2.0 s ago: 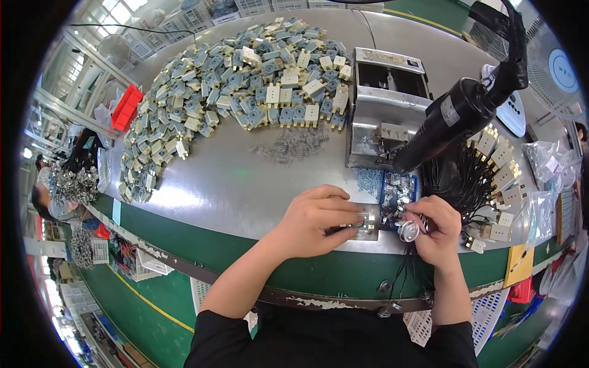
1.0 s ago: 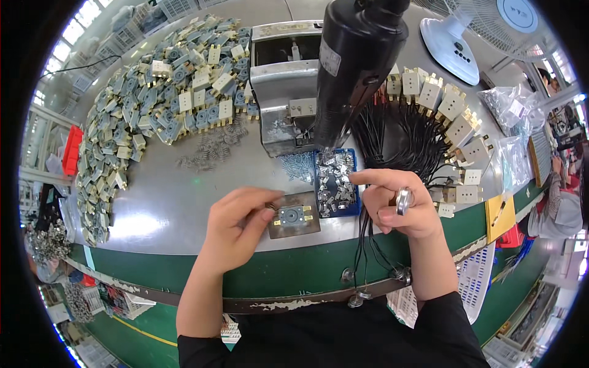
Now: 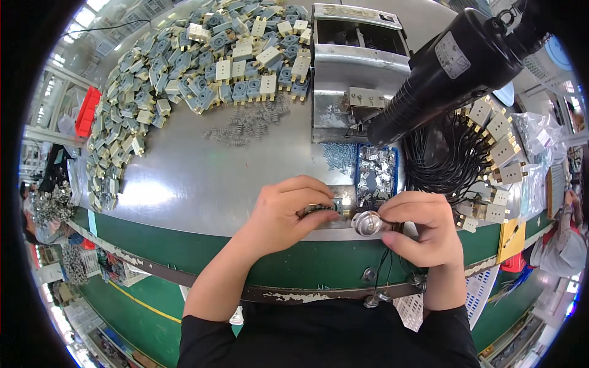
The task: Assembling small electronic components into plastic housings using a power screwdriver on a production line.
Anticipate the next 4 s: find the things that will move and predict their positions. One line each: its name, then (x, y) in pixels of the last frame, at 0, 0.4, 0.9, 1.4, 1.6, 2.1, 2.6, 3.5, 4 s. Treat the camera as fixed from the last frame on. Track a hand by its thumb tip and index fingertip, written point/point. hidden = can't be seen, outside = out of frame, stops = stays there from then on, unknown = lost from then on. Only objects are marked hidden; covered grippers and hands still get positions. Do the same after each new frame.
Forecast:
round metal cap with black lead: (367, 223) (340, 201) (333, 208) stops
left hand: (327, 217)/(330, 204) (333, 220)/(329, 191) (337, 222)/(332, 200) (334, 222)/(336, 201) (335, 221)/(336, 199) (333, 222)/(339, 199) (334, 221)/(339, 199) (336, 220)/(331, 200) (336, 221)/(332, 198)
right hand: (388, 231)/(383, 221) (366, 213)/(362, 198) (354, 207)/(351, 199) (356, 209)/(348, 201) (357, 207)/(349, 199) (362, 209)/(352, 201) (370, 197)/(355, 190) (351, 197)/(328, 175) (351, 204)/(331, 171)

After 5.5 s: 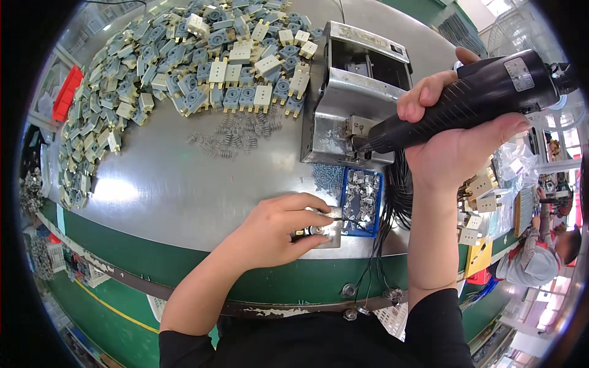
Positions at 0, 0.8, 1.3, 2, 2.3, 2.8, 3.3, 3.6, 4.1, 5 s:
black power screwdriver: (469, 99) (439, 202) (430, 213) (408, 258) (448, 228) (484, 115) (470, 106) (454, 201) (402, 203) (374, 245)
right hand: (540, 141)/(450, 47) (532, 281)/(431, 92) (505, 278)/(414, 110) (457, 331)/(398, 208) (521, 292)/(448, 108) (545, 164)/(468, 54) (537, 151)/(453, 51) (547, 253)/(436, 78) (493, 284)/(376, 88) (453, 324)/(347, 187)

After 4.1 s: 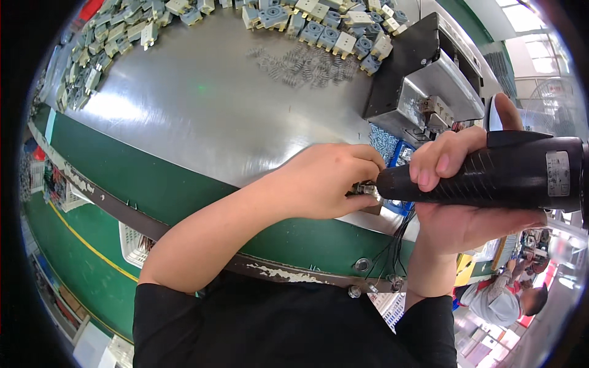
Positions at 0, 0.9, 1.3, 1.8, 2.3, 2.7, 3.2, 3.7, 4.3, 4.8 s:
black power screwdriver: (497, 173) (484, 198) (492, 207) (519, 186) (515, 163) (517, 143) stops
round metal cap with black lead: (365, 189) (365, 187) (366, 186) (368, 189) (358, 204) (366, 207) (372, 199) (406, 214) (479, 239) (483, 239)
grey and cream plastic housing: (361, 190) hidden hidden (363, 190) (359, 204) (366, 211) (375, 203) (409, 218) (485, 238) (488, 241)
left hand: (369, 202)/(367, 184) (369, 203)/(367, 185) (362, 201)/(367, 185) (368, 205)/(374, 184) (358, 215)/(367, 199) (359, 213)/(366, 200) (365, 210)/(378, 203) (400, 247)/(410, 218) (355, 302)/(362, 284) (357, 299)/(364, 282)
right hand: (548, 246)/(493, 83) (518, 281)/(475, 142) (526, 285)/(505, 110) (560, 252)/(528, 99) (486, 206)/(484, 140) (382, 222)/(390, 195) (383, 217)/(388, 192) (413, 213)/(439, 199) (484, 223)/(498, 218) (395, 259)/(403, 251)

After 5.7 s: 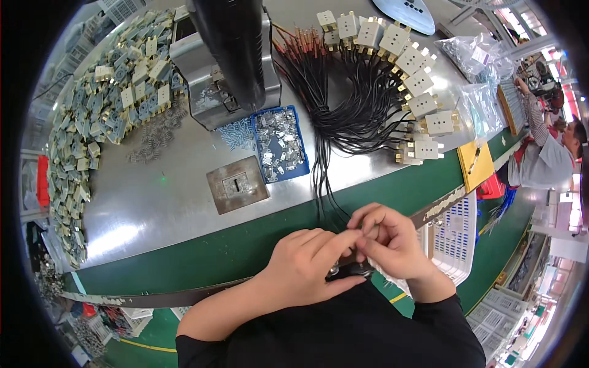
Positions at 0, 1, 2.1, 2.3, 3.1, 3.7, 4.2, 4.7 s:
round metal cap with black lead: (364, 267) (382, 234) (374, 244) (407, 182) (213, 210) (245, 193) (258, 200) (284, 221)
left hand: (358, 274)/(356, 246) (348, 276)/(345, 267) (345, 279)/(357, 250) (333, 265)/(338, 231) (229, 214)/(212, 202) (249, 203)/(258, 189) (261, 214)/(273, 195) (289, 242)/(288, 219)
right hand: (358, 242)/(362, 233) (382, 216)/(381, 195) (376, 231)/(373, 213) (448, 205)/(365, 178) (255, 212)/(248, 199) (272, 200)/(264, 190) (273, 212)/(275, 195) (287, 225)/(286, 190)

